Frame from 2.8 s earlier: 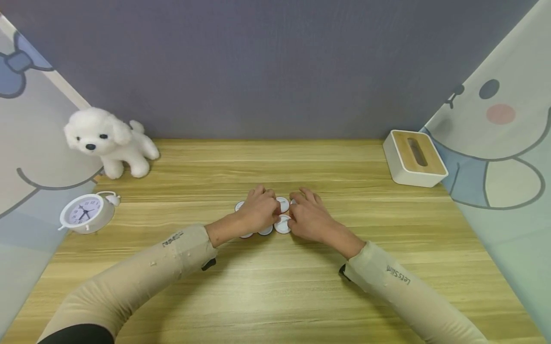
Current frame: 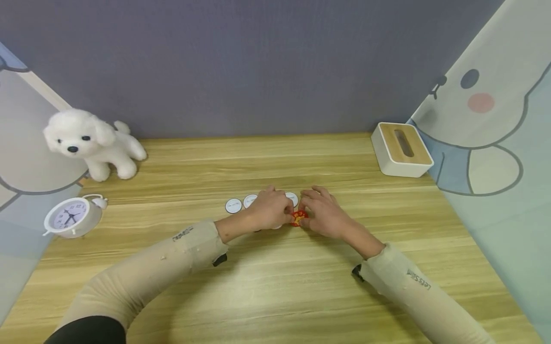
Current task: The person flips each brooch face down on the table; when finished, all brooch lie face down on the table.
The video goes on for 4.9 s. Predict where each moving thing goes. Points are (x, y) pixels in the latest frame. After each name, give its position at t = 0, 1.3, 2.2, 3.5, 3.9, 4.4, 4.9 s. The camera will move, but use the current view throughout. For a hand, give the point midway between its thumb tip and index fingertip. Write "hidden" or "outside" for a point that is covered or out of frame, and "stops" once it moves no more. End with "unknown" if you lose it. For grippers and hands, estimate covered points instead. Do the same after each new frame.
round red paw-print brooch with white back: (298, 219) (295, 212) (296, 202) (295, 213) (294, 218) stops
left hand: (292, 224) (289, 213) (289, 204) (288, 216) stops
right hand: (301, 223) (294, 220) (303, 208) (303, 215) stops

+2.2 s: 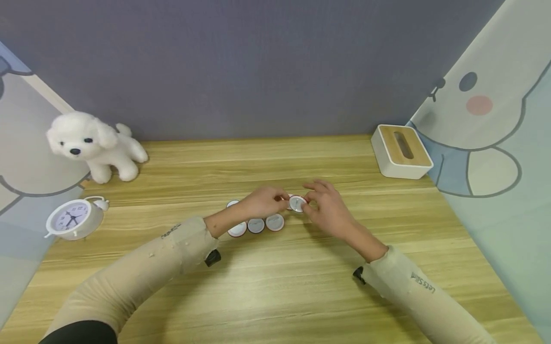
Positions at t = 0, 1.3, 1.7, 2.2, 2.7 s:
round red paw-print brooch with white back: (297, 204) (296, 214) (294, 219) stops
left hand: (289, 206) (289, 217) stops
right hand: (303, 209) (304, 216) stops

